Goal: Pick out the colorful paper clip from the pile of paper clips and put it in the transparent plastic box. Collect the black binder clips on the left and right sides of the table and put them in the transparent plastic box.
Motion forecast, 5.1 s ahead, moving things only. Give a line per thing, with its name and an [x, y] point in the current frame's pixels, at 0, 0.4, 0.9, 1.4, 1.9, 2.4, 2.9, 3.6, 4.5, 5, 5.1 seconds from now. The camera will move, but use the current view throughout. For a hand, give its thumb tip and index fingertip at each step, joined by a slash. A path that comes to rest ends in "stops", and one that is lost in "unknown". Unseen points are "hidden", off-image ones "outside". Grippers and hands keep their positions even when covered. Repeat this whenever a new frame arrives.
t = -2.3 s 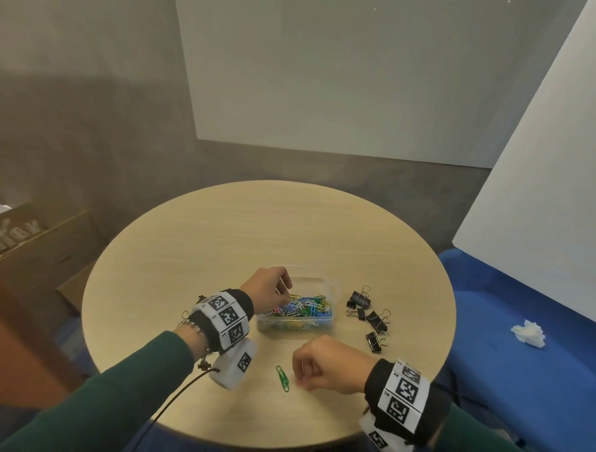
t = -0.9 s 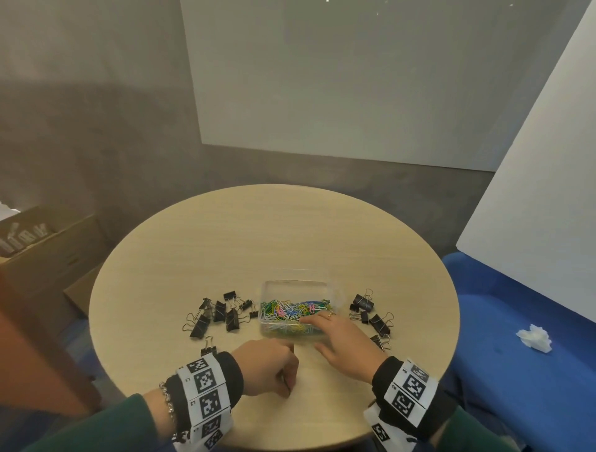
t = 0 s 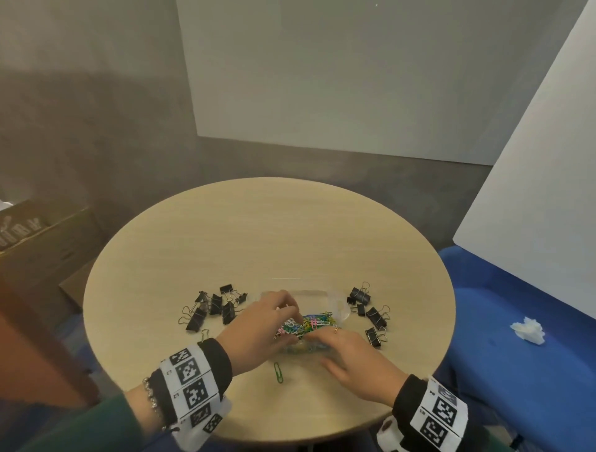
transparent plastic box: [300, 320] [295, 322] [300, 328] [296, 337] stops
large black binder clip: [376, 318] [376, 318] [376, 318] [373, 314] [370, 311] [285, 312] [277, 312] [264, 312] stops
large black binder clip: [359, 295] [359, 295] [359, 295] [359, 295] [359, 295] [359, 295] [359, 295] [312, 286] hidden hidden hidden
left hand: [300, 336]/[304, 322] [275, 375]/[289, 362] [299, 380]/[299, 380] [292, 342]/[295, 312] [285, 337]/[294, 306] [287, 344]/[280, 313] [292, 338]/[286, 308] [281, 314]/[281, 300] [291, 350]/[292, 307] [289, 323]/[286, 300] [283, 313]/[284, 300]
right hand: [319, 354]/[300, 330] [330, 355]/[311, 331] [335, 372]/[316, 345] [363, 315]/[355, 312] [374, 298]/[372, 297] [295, 304]/[292, 300] [354, 268]/[352, 267] [320, 280]/[319, 278] [353, 307]/[349, 290] [350, 316]/[348, 300] [351, 315]/[350, 300]

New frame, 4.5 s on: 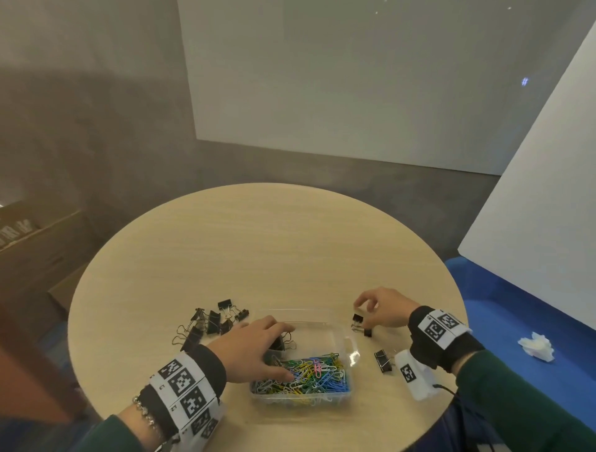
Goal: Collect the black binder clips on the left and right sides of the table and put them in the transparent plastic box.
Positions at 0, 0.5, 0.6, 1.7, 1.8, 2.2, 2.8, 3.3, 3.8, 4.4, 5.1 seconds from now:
small black binder clip: [368, 332] [364, 332] [364, 332] [333, 316] [302, 344] [302, 344] hidden hidden hidden hidden hidden
small black binder clip: [358, 319] [358, 321] [359, 320] [328, 307] hidden hidden hidden hidden hidden hidden hidden
medium black binder clip: [383, 361] [383, 361] [383, 361] hidden hidden hidden [383, 362] [353, 314] [301, 340] stops
large black binder clip: [226, 326] [226, 326] [226, 326] [226, 326] [226, 326] [226, 326] [226, 326] [226, 326] [227, 327] [227, 329] [264, 297]
left hand: [297, 378]/[297, 327] [295, 349]/[290, 319] [288, 338]/[288, 319] [283, 350]/[286, 323] [283, 350]/[286, 322] [285, 352]/[286, 318] [298, 364]/[305, 330] [298, 367]/[304, 323] [273, 317]/[277, 294] [234, 339]/[240, 314] [273, 303]/[265, 296]
right hand: [361, 326]/[356, 307] [358, 335]/[356, 318] [359, 334]/[358, 318] [329, 310]/[331, 306] [314, 322]/[312, 319] [292, 327]/[297, 336] [379, 356]/[380, 344] [357, 306]/[356, 304] [302, 330]/[298, 333] [337, 327]/[317, 305] [336, 325]/[317, 298]

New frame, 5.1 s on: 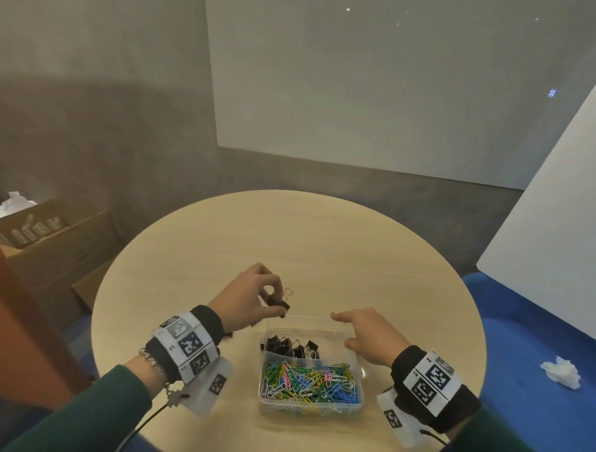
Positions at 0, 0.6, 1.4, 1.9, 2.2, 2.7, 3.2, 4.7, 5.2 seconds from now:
large black binder clip: [277, 303] [287, 333] [281, 333] stops
large black binder clip: hidden hidden [227, 324] [232, 314] [263, 300] [333, 313] [334, 341] [314, 343] [314, 343]
large black binder clip: hidden hidden hidden [224, 306] [252, 291] [303, 305] [311, 336] [301, 329] [301, 329]
left hand: [286, 310]/[278, 302] [289, 320]/[282, 319] [230, 338]/[234, 313] [231, 322]/[237, 302] [262, 307]/[273, 285] [309, 325]/[326, 292] [314, 326]/[325, 320] [264, 302]/[269, 300] [207, 349]/[214, 329]
right hand: [348, 335]/[329, 307] [346, 336]/[329, 308] [347, 337]/[329, 308] [346, 338]/[329, 309] [325, 320]/[321, 295] [331, 308]/[329, 300] [331, 341]/[342, 334] [334, 330]/[326, 318] [337, 344]/[329, 313]

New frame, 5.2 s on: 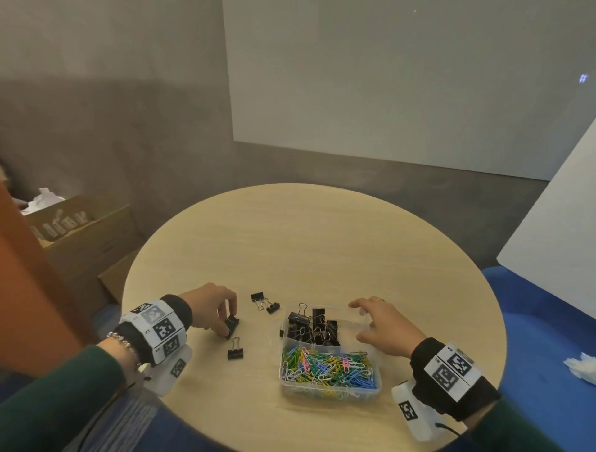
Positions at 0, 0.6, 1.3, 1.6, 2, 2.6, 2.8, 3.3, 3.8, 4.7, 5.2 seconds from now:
large black binder clip: [230, 326] [327, 304] [358, 339] stops
medium black binder clip: [235, 353] [236, 353] [237, 353] [264, 314] [335, 321] hidden hidden hidden hidden hidden hidden
small black binder clip: [257, 296] [257, 296] [257, 296] [257, 296] [257, 296] [257, 296] [267, 298] [273, 302] [273, 305] [336, 293] [355, 311]
left hand: [229, 334]/[235, 316] [329, 303]/[332, 278] [240, 365]/[244, 347] [265, 319]/[267, 316] [340, 317]/[343, 320] [270, 315]/[277, 289] [280, 318]/[282, 298] [278, 315]/[284, 300] [273, 315]/[280, 312] [340, 300]/[337, 281] [273, 327]/[282, 294]
right hand: [354, 332]/[346, 302] [325, 305]/[326, 295] [359, 318]/[349, 302] [364, 321]/[351, 303] [365, 324]/[352, 304] [364, 322]/[350, 305] [365, 322]/[351, 305] [364, 324]/[351, 306] [364, 323]/[351, 306] [327, 306]/[329, 291] [355, 312]/[346, 306]

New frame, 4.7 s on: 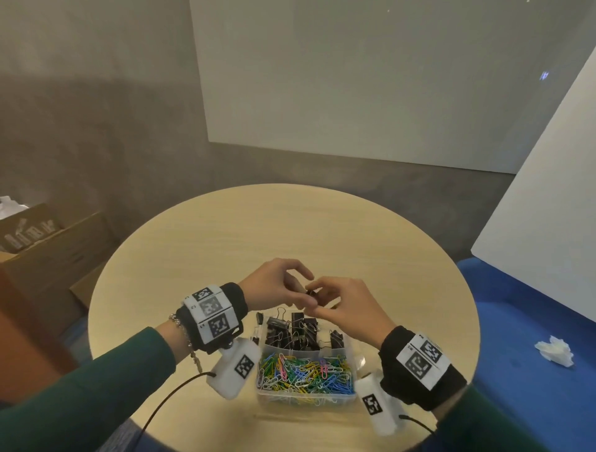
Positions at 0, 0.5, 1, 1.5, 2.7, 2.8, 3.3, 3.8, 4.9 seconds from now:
small black binder clip: [312, 294] [333, 311] [326, 327] [326, 327] hidden hidden hidden hidden hidden
small black binder clip: [259, 318] [259, 318] [252, 317] [245, 312] [322, 333] hidden hidden hidden hidden
left hand: [316, 301]/[313, 283] [251, 332]/[260, 298] [252, 319]/[260, 312] [251, 319]/[255, 316] [315, 336]/[328, 329] [317, 332]/[331, 324] [298, 324]/[326, 332] [320, 346]/[324, 333] [244, 294]/[251, 287]
right hand: [303, 309]/[305, 293] [333, 312]/[324, 306] [336, 319]/[329, 307] [338, 325]/[330, 307] [338, 326]/[331, 307] [338, 327]/[331, 308] [338, 328]/[330, 307] [341, 336]/[338, 318] [337, 306]/[341, 293]

